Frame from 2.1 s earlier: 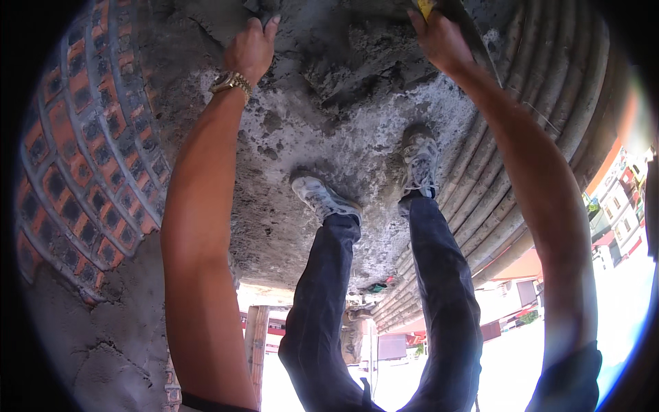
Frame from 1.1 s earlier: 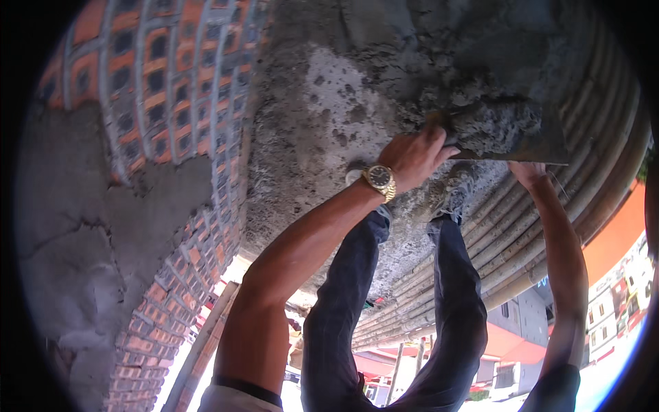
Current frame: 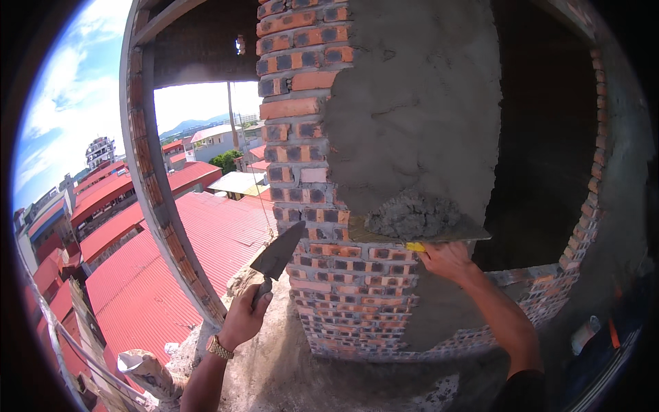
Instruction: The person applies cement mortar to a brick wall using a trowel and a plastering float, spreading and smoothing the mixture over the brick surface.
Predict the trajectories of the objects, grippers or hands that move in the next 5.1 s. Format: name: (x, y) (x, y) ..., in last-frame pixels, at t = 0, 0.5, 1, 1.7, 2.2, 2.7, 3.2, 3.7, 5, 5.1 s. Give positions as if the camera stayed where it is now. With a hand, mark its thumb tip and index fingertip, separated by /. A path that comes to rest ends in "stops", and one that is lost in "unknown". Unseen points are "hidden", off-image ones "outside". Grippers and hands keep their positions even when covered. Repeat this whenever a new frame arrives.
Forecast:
pointed steel trowel with wooden handle: (274, 262) (247, 165) (241, 85) hidden hidden (414, 6) (454, 327) (462, 393) outside (469, 411)
rectangular plastering float with yellow-green handle: (418, 231) (326, 85) (313, 51) outside outside (483, 38) (489, 322) outside outside outside
left hand: (272, 297)/(266, 294) (242, 197)/(238, 197) (242, 109)/(235, 112) (252, 33)/(246, 32) outside (407, 20)/(400, 22) (458, 319)/(451, 332) (456, 396)/(450, 394) outside outside/(463, 410)
right hand: (425, 256)/(426, 243) (327, 113)/(342, 103) (309, 64)/(325, 53) outside outside (473, 26)/(496, 40) (495, 330)/(497, 338) outside outside outside

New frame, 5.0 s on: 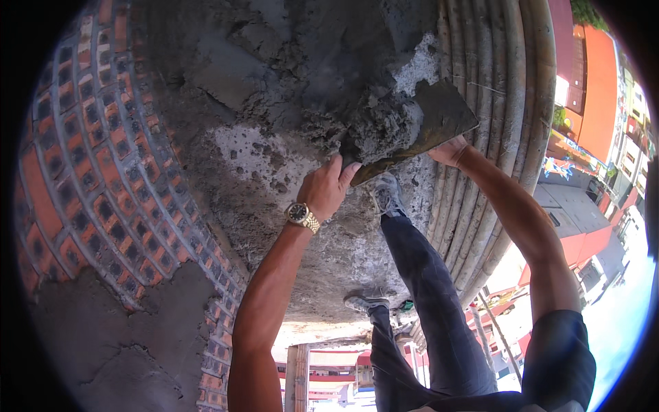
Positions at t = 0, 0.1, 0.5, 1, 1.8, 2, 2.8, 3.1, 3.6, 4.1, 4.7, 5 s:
pointed steel trowel with wooden handle: (347, 149) (339, 199) outside outside outside outside hidden hidden hidden hidden outside outside
rectangular plastering float with yellow-green handle: (417, 136) (411, 145) (282, 406) outside outside outside hidden hidden hidden hidden outside hidden
left hand: (356, 167)/(338, 169) (351, 217)/(330, 215) outside outside outside outside unknown
right hand: (427, 141)/(417, 134) (428, 155)/(417, 144) (311, 405)/(277, 403) outside outside outside unknown

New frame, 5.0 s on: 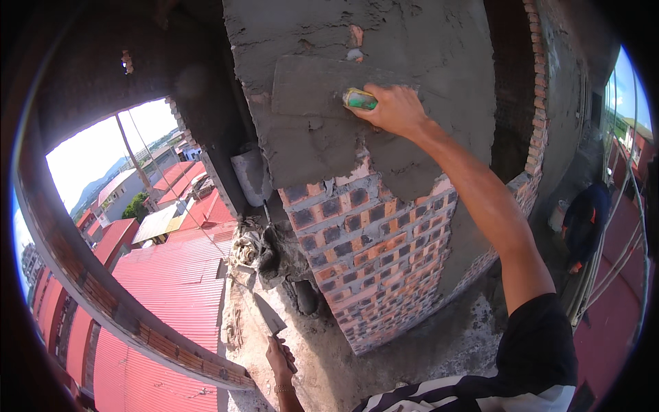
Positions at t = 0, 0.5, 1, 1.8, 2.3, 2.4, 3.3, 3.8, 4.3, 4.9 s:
pointed steel trowel with wooden handle: (270, 317) (310, 284) (305, 153) (518, 268) (502, 290) (506, 281) (499, 315) (523, 305) (540, 247) (276, 307)
rectangular plastering float with yellow-green handle: (345, 90) (455, 190) (499, 358) (538, 282) (543, 321) (542, 311) (516, 340) (527, 326) (536, 252) (471, 186)
left hand: (270, 337)/(284, 342) (321, 325)/(325, 331) (304, 205)/(328, 207) (515, 274)/(513, 285) (502, 295)/(495, 293) (505, 287)/(497, 286) (500, 316)/(490, 318) (524, 307)/(516, 309) (542, 255)/(531, 257) (312, 354)/(295, 348)
right hand: (358, 112)/(373, 97) (454, 195)/(461, 209) (497, 358)/(502, 363) (540, 286)/(540, 295) (537, 320)/(536, 327) (536, 311)/(537, 317) (517, 343)/(514, 338) (527, 331)/(527, 328) (528, 260)/(525, 250) (485, 202)/(481, 188)

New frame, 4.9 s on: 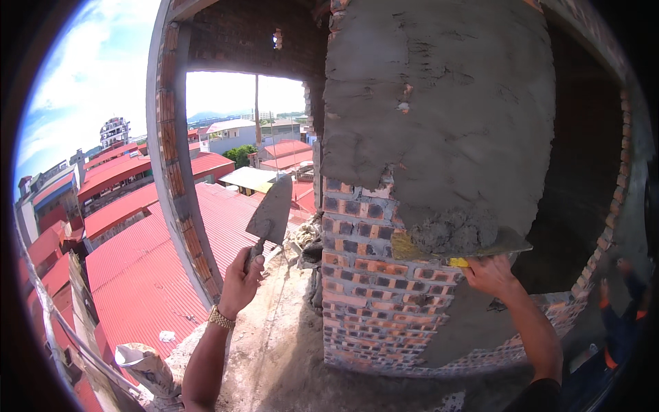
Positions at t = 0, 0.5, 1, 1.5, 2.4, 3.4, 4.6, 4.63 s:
pointed steel trowel with wooden handle: (269, 220) (284, 86) (323, 58) (318, 17) (320, 55) (262, 234) hidden hidden
rectangular plastering float with yellow-green handle: (460, 245) (390, 63) (366, 33) outside (484, 41) (440, 4) (415, 105) (418, 86)
left hand: (264, 255)/(262, 254) (272, 111)/(277, 120) (311, 69)/(317, 75) (310, 18)/(315, 29) (306, 52)/(303, 68) (248, 248)/(252, 260) (259, 279)/(259, 290) (260, 280)/(261, 291)
right hand: (467, 267)/(468, 252) (395, 93)/(408, 82) (377, 41)/(384, 30) outside (477, 32)/(501, 49) outside (419, 118)/(432, 113) (422, 107)/(436, 100)

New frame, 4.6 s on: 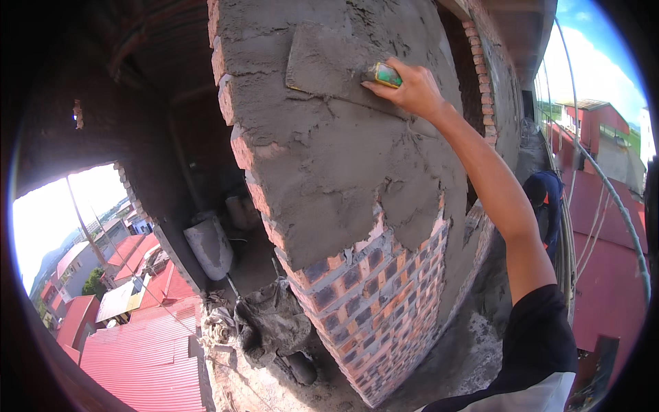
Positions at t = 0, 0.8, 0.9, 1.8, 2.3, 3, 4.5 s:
pointed steel trowel with wooden handle: hidden (423, 375) (441, 345) (500, 294) (505, 283) (498, 315) (496, 246)
rectangular plastering float with yellow-green handle: (355, 70) (425, 57) (433, 72) (495, 305) (480, 300) (485, 329) (435, 317)
left hand: outside (417, 382)/(428, 386) (440, 362)/(449, 368) (496, 305)/(494, 308) (479, 293)/(479, 301) (481, 323)/(485, 325) (436, 320)/(430, 316)
right hand: (370, 96)/(388, 82) (422, 46)/(429, 46) (435, 77)/(441, 78) (501, 298)/(502, 305) (508, 284)/(509, 285) (500, 317)/(504, 320) (512, 247)/(514, 247)

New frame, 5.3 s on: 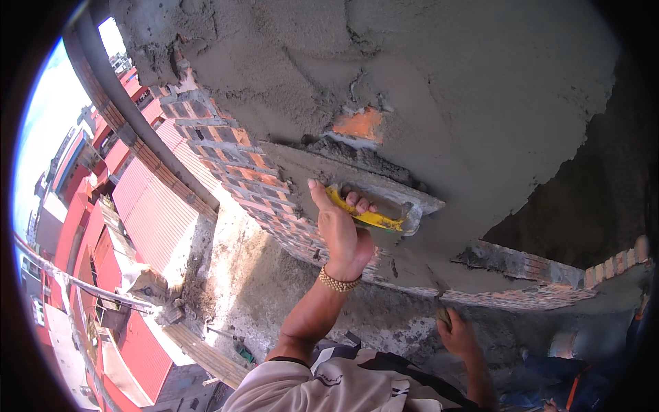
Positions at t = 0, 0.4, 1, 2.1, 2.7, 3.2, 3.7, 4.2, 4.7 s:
pointed steel trowel with wooden handle: (438, 288) (422, 218) (536, 270) (447, 356) (422, 359) (443, 373) (469, 335) (343, 295) (320, 269)
rectangular plastering float with yellow-green handle: (355, 194) (391, 109) (610, 234) (434, 328) (412, 338) (429, 369) (377, 329) (268, 253) (258, 211)
left hand: (309, 185)/(344, 197) (322, 91)/(359, 102) (634, 214)/(610, 213) (446, 333)/(437, 328) (417, 331)/(414, 337) (418, 362)/(418, 365) (379, 327)/(389, 326) (258, 252)/(272, 246) (244, 214)/(254, 216)
right hand: (439, 323)/(446, 313) (470, 252)/(475, 232) (526, 310)/(519, 300) (441, 363)/(443, 363) (418, 362)/(415, 366) (433, 382)/(441, 380) (449, 369)/(455, 362) (340, 336)/(342, 335) (327, 301)/(336, 287)

